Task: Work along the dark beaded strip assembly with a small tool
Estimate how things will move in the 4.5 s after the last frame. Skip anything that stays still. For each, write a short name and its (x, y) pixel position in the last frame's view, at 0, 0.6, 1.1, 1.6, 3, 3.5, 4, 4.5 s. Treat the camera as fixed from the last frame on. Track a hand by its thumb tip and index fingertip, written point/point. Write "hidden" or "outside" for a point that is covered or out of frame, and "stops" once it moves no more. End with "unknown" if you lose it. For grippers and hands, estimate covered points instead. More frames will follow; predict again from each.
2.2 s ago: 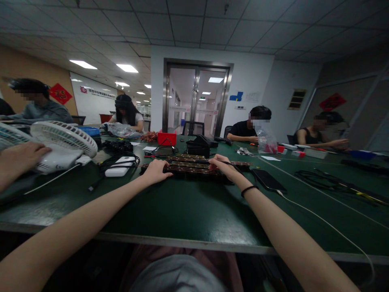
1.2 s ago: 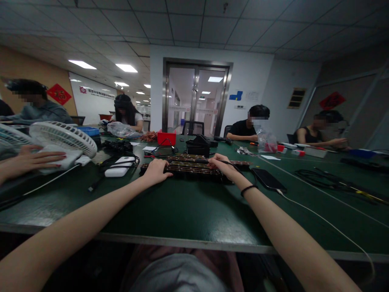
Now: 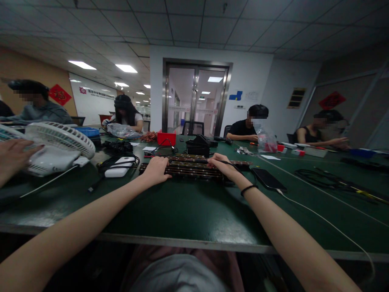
small thin black hand tool: (219, 161) (218, 162) (218, 161) (218, 162) (228, 158) (227, 159) (227, 159) (222, 161)
left hand: (169, 176)/(167, 167) (169, 177)/(168, 168) (169, 177)/(168, 168) (169, 176)/(168, 167) (183, 179)/(182, 167) stops
right hand: (206, 160)/(212, 163) (205, 160)/(211, 162) (205, 160)/(210, 163) (206, 161)/(210, 163) (214, 155)/(218, 159) (214, 157)/(220, 161) (213, 157)/(219, 161) (209, 158)/(215, 163)

